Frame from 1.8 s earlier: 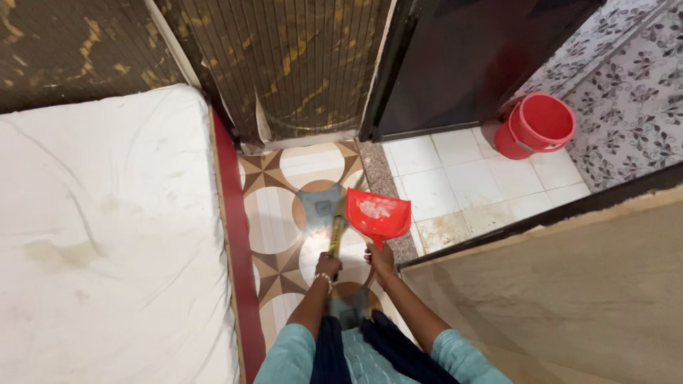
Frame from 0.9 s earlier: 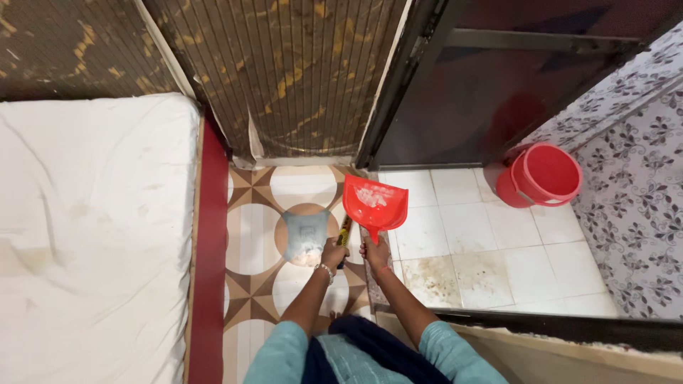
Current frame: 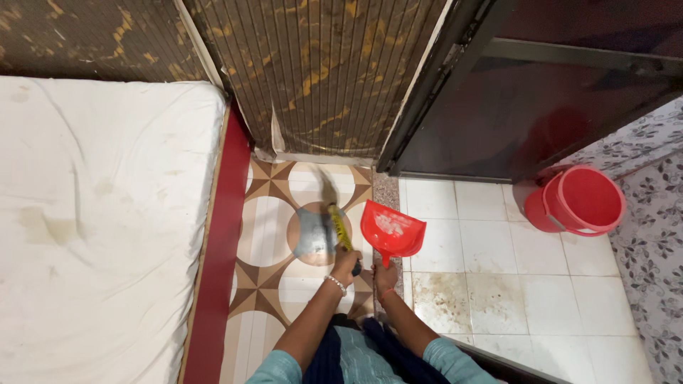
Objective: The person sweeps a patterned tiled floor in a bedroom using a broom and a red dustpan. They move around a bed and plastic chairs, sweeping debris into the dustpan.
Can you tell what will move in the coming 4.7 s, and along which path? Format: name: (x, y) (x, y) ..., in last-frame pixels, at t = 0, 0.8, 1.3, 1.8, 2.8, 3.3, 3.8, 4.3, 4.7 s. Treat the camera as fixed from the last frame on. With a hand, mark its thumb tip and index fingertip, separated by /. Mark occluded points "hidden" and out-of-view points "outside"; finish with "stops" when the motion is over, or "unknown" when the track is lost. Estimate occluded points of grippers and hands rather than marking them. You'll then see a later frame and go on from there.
grass broom with yellow handle: (334, 210) (299, 227) (363, 220) (316, 217) (322, 215) (340, 196) (347, 206) (328, 194) (354, 159)
red plastic dustpan: (392, 231) (379, 228) (403, 234) (392, 228) (397, 220) (403, 205) (415, 190) (395, 170) (395, 170)
left hand: (364, 250)/(352, 238) (340, 254)/(330, 245) (371, 250)/(374, 241) (328, 249)/(327, 239) (339, 254)/(332, 242) (371, 232)/(372, 222) (364, 231)/(361, 226) (367, 213)/(361, 205) (370, 188)/(366, 181)
right hand: (376, 251)/(374, 255) (364, 248)/(366, 251) (385, 245)/(383, 253) (374, 243)/(374, 247) (381, 239)/(382, 243) (391, 226)/(392, 231) (405, 213)/(406, 218) (389, 195)/(390, 199) (392, 193)/(393, 197)

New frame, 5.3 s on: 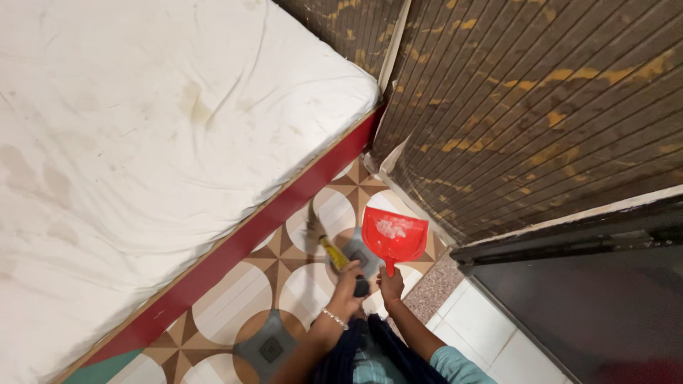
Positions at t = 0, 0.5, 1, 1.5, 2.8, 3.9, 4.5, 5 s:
grass broom with yellow handle: (324, 241) (342, 244) (255, 252) (280, 235) (216, 312) (221, 365) (247, 290) (206, 382)
red plastic dustpan: (394, 236) (388, 229) (315, 206) (318, 209) (306, 234) (288, 232) (249, 247) (218, 280)
left hand: (362, 270)/(358, 259) (346, 261)/(349, 258) (304, 248)/(299, 244) (275, 238)/(274, 237) (273, 291)/(270, 294) (262, 333)/(260, 341) (296, 284)/(296, 289) (249, 354)/(248, 359)
right hand: (380, 260)/(381, 264) (373, 252)/(375, 257) (312, 235)/(315, 237) (314, 232)/(316, 236) (315, 259)/(320, 259) (307, 252)/(311, 251) (274, 261)/(281, 263) (244, 291)/(251, 290)

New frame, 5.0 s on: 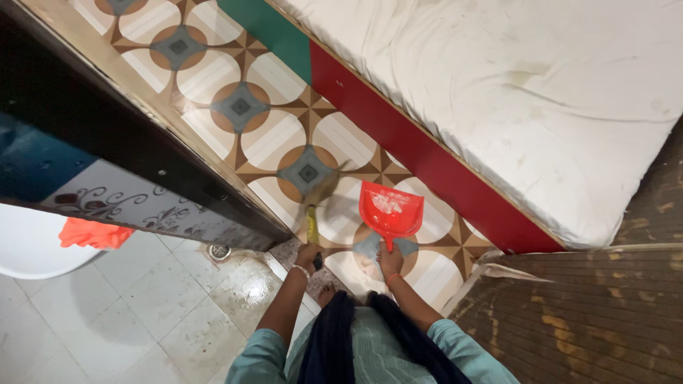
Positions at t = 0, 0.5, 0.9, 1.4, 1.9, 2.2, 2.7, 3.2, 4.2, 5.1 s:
grass broom with yellow handle: (312, 210) (314, 173) (349, 168) (290, 148) (301, 106) (324, 119) (269, 90) (280, 42) (248, 37) (251, 37)
red plastic dustpan: (390, 212) (380, 183) (372, 146) (368, 123) (345, 107) (334, 96) (328, 67) (311, 34) (312, 1) (298, 10)
left hand: (328, 242)/(323, 241) (337, 206)/(329, 204) (354, 185)/(353, 189) (318, 165)/(314, 169) (330, 136)/(325, 140) (327, 127)/(326, 131) (287, 106)/(286, 109) (295, 59)/(297, 64) (285, 51)/(285, 54) (280, 36)/(279, 39)
right hand: (380, 234)/(379, 240) (369, 201)/(368, 207) (370, 170)/(372, 175) (372, 144)/(374, 151) (347, 125)/(351, 135) (337, 115)/(340, 121) (333, 88)/(336, 85) (313, 53)/(316, 64) (321, 15)/(325, 27) (307, 25)/(311, 36)

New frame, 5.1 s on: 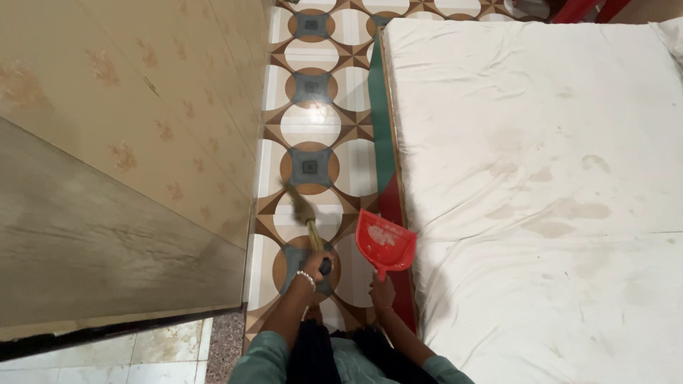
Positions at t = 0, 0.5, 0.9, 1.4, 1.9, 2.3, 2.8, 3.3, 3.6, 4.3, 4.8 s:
grass broom with yellow handle: (311, 224) (279, 211) (288, 221) (328, 200) (311, 207) (294, 190) (335, 210) (287, 192) (309, 183) (296, 183) (266, 184)
red plastic dustpan: (385, 243) (373, 225) (368, 225) (368, 203) (361, 197) (369, 203) (365, 203) (363, 199) (367, 201) (374, 206) (357, 196)
left hand: (337, 249)/(334, 250) (313, 240)/(311, 242) (319, 250)/(316, 251) (327, 238)/(318, 228) (303, 244)/(299, 233) (312, 227)/(295, 220) (327, 234)/(328, 235) (298, 236)/(282, 229) (315, 232)/(299, 226) (294, 221)/(285, 221) (286, 211)/(286, 216)
right hand: (374, 266)/(371, 274) (363, 251)/(362, 259) (359, 251)/(359, 259) (358, 228)/(361, 232) (355, 222)/(356, 229) (362, 229)/(363, 236) (355, 227)/(356, 233) (354, 224)/(354, 235) (358, 226)/(365, 221) (362, 225)/(361, 232) (348, 218)/(351, 224)

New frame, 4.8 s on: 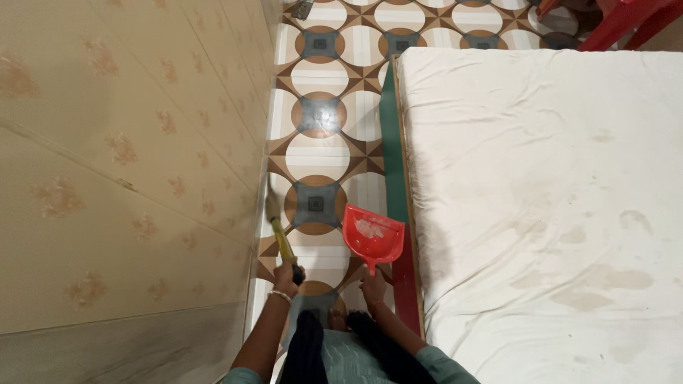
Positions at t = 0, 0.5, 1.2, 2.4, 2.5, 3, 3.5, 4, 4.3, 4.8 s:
grass broom with yellow handle: (276, 223) (307, 228) (272, 194) (331, 210) (333, 215) (315, 172) (304, 162) (332, 189) (306, 169) (293, 141)
red plastic dustpan: (372, 237) (381, 242) (354, 205) (361, 202) (361, 202) (370, 197) (374, 199) (365, 198) (371, 193) (371, 175)
left hand: (297, 253)/(297, 258) (336, 252)/(324, 255) (300, 221)/(295, 227) (332, 228)/(328, 229) (332, 229)/(329, 230) (312, 199)/(310, 203) (319, 200)/(307, 196) (322, 215)/(319, 219) (302, 196)/(300, 187) (308, 163)/(310, 169)
right hand: (364, 262)/(366, 266) (371, 267)/(374, 265) (346, 227)/(346, 235) (349, 222)/(349, 227) (350, 222)/(347, 229) (356, 214)/(356, 224) (361, 220)/(366, 224) (351, 219)/(352, 228) (356, 211)/(356, 219) (357, 193)/(357, 207)

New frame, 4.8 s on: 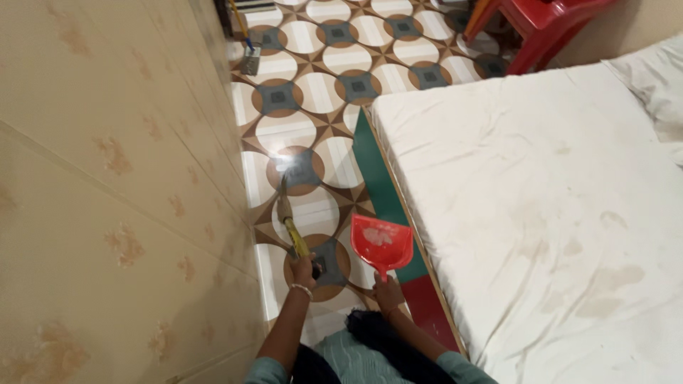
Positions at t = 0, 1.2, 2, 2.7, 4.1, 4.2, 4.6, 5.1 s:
grass broom with yellow handle: (289, 222) (329, 177) (316, 213) (310, 181) (265, 192) (258, 205) (282, 170) (260, 147)
red plastic dustpan: (382, 244) (380, 202) (380, 200) (374, 191) (345, 184) (346, 185) (347, 159) (337, 154)
left hand: (311, 244)/(314, 249) (339, 207)/(339, 210) (354, 227)/(342, 233) (337, 211)/(328, 213) (300, 207)/(298, 211) (299, 212)/(274, 227) (314, 180)/(298, 190) (292, 170)/(283, 176)
right hand: (373, 268)/(374, 281) (376, 223)/(377, 229) (377, 221)/(375, 227) (372, 213)/(372, 220) (345, 206)/(347, 215) (346, 204)/(347, 213) (343, 178)/(343, 188) (333, 172)/(335, 181)

